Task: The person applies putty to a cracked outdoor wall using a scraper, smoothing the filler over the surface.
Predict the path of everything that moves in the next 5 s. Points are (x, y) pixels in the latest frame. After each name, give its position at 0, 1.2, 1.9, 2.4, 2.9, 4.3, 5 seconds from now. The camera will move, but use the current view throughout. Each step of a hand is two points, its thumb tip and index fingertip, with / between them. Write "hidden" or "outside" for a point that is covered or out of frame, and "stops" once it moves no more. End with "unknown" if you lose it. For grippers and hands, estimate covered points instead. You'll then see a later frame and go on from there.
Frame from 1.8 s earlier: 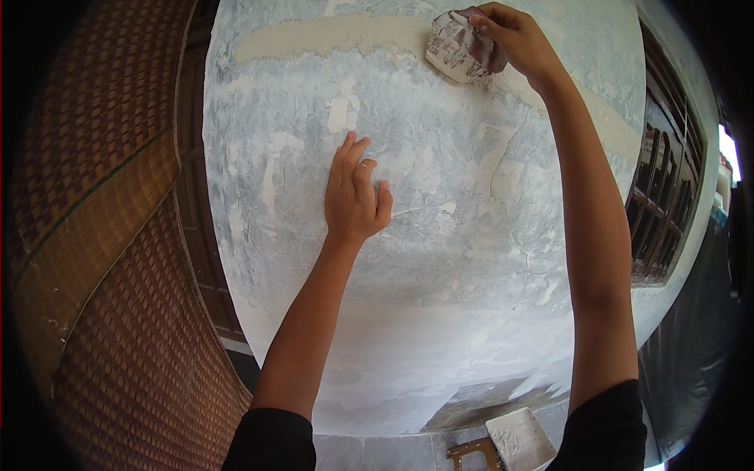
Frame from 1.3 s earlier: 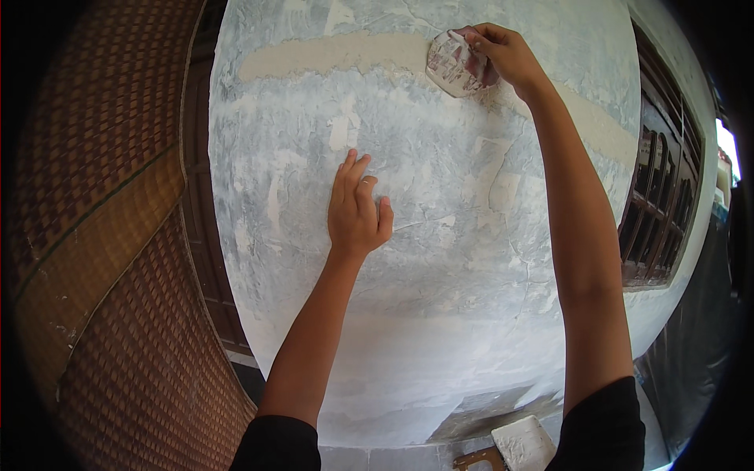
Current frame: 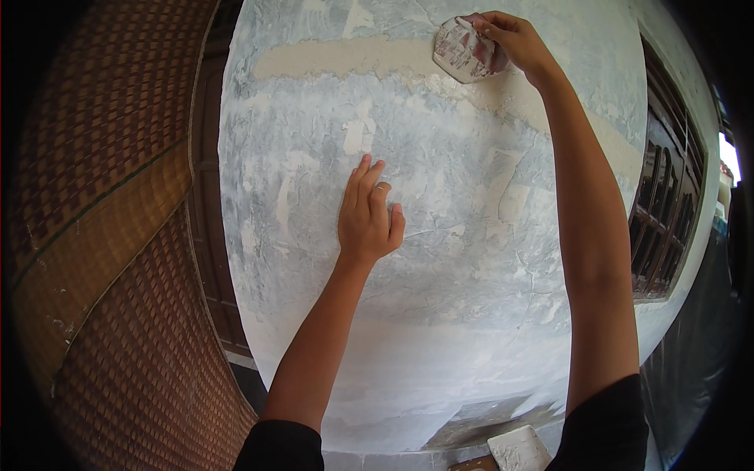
red putty-covered scraper: (468, 48) (439, 37) (431, 51) (439, 26) (434, 37) (445, 41) (434, 53)
right hand: (472, 25)/(467, 27) (446, 11)/(438, 19) (434, 17)/(423, 23) (442, 2)/(433, 7) (430, 13)/(427, 11) (441, 12)/(437, 12) (430, 19)/(428, 19)

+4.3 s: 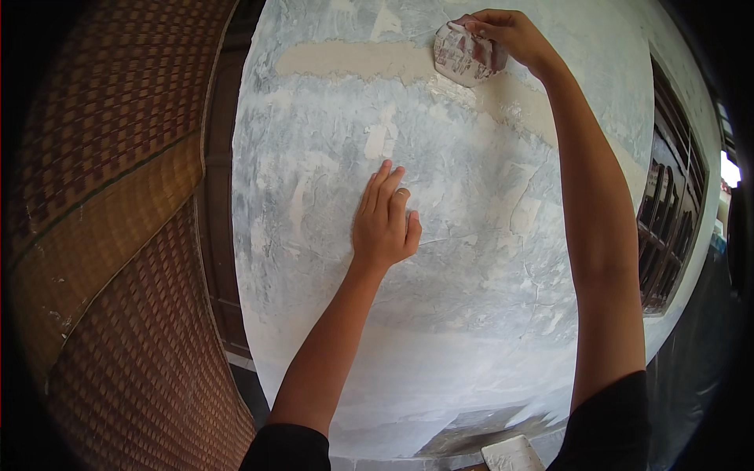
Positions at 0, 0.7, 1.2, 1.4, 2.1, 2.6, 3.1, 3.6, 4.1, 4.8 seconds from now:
red putty-covered scraper: (468, 53) (456, 64) (456, 67) (467, 56) (460, 65) (463, 60) (464, 54) (464, 64) (558, 147) (558, 393)
left hand: (410, 211)/(408, 194) (410, 210)/(407, 195) (409, 210)/(406, 195) (411, 210)/(408, 194) (409, 211)/(407, 195) (410, 211)/(406, 195) (410, 211)/(408, 195) (409, 210)/(406, 195) (414, 217)/(413, 201) (500, 419)/(506, 416)
right hand: (466, 24)/(461, 23) (455, 30)/(452, 29) (458, 37)/(453, 36) (465, 30)/(459, 28) (460, 35)/(457, 31) (460, 30)/(456, 28) (461, 28)/(457, 27) (465, 34)/(461, 33) (572, 123)/(565, 121) (571, 382)/(568, 383)

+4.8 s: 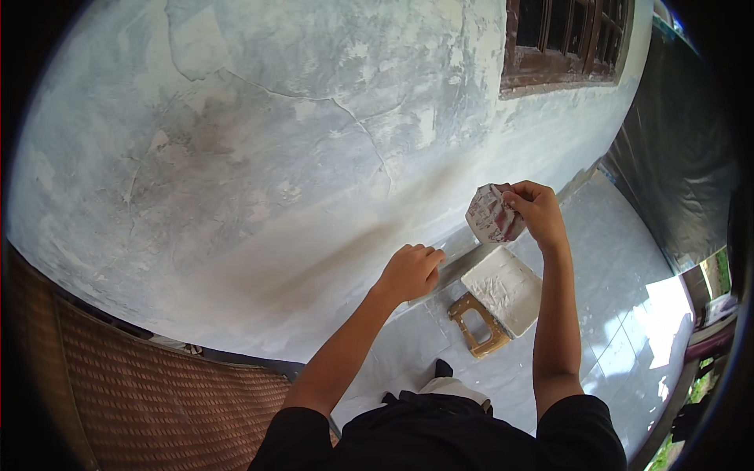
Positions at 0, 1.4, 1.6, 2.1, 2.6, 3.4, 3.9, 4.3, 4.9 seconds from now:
red putty-covered scraper: (494, 214) (490, 287) (479, 284) (469, 280) (471, 283) (495, 287) (514, 262) (521, 189) (417, 70)
left hand: (431, 268)/(437, 262) (461, 316)/(458, 306) (459, 314)/(456, 303) (457, 318)/(452, 307) (454, 329)/(450, 319) (454, 327)/(451, 318) (464, 291)/(463, 278) (467, 221)/(472, 202) (290, 147)/(286, 106)
right hand: (506, 195)/(504, 196) (498, 285)/(499, 285) (487, 283)/(487, 281) (477, 278)/(472, 275) (476, 278)/(473, 278) (504, 288)/(502, 287) (523, 272)/(524, 268) (530, 207)/(536, 206) (457, 109)/(462, 104)

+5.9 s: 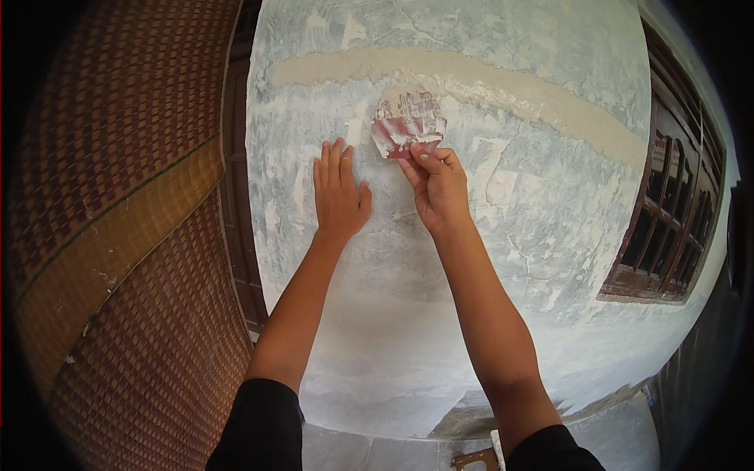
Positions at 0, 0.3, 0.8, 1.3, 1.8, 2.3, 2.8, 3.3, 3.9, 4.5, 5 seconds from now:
red putty-covered scraper: (408, 121) (377, 109) (377, 107) (396, 127) (356, 102) (363, 108) (404, 62) (406, 60) (417, 48) (421, 51) (426, 43)
left hand: (362, 184)/(350, 149) (368, 190)/(351, 153) (376, 191)/(358, 153) (377, 192)/(360, 154) (369, 191)/(351, 159) stops
right hand: (418, 150)/(426, 150) (386, 133)/(390, 133) (387, 129)/(383, 127) (409, 134)/(413, 138) (343, 134)/(341, 132) (346, 141)/(346, 140) (412, 47)/(411, 38) (406, 33)/(401, 32) (424, 20)/(420, 21) stops

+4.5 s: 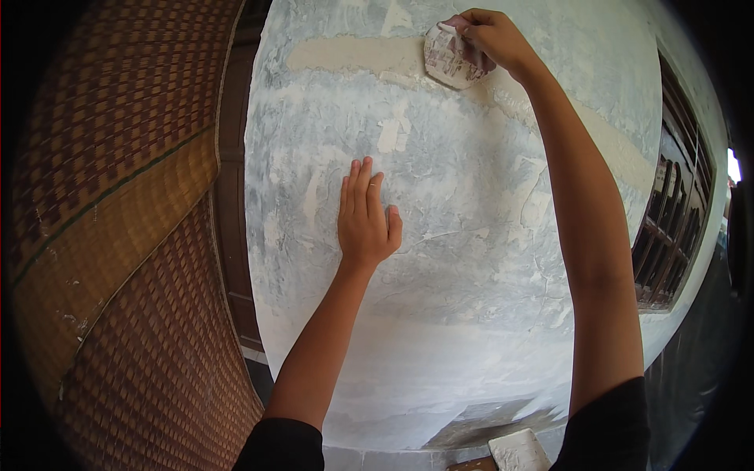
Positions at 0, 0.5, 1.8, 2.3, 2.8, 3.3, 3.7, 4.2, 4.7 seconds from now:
red putty-covered scraper: (457, 54) (462, 47) (464, 48) (442, 41) (442, 47) (435, 51) (440, 42) (423, 51) (417, 44)
right hand: (460, 24)/(452, 27) (461, 25)/(453, 25) (466, 26)/(457, 23) (441, 11)/(432, 8) (443, 18)/(434, 15) (439, 16)/(430, 14) (439, 13)/(436, 11) (419, 17)/(416, 13) (416, 10)/(410, 6)

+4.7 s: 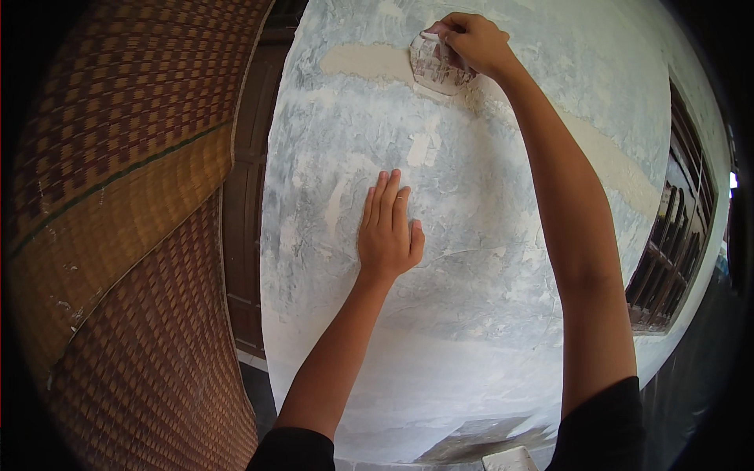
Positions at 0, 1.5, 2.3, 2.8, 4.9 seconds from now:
red putty-covered scraper: (443, 61) (458, 50) (452, 54) (449, 60) (473, 48)
right hand: (445, 27)/(439, 22) (457, 25)/(450, 24) (451, 24)/(443, 25) (446, 25)/(438, 23) (468, 20)/(467, 27)

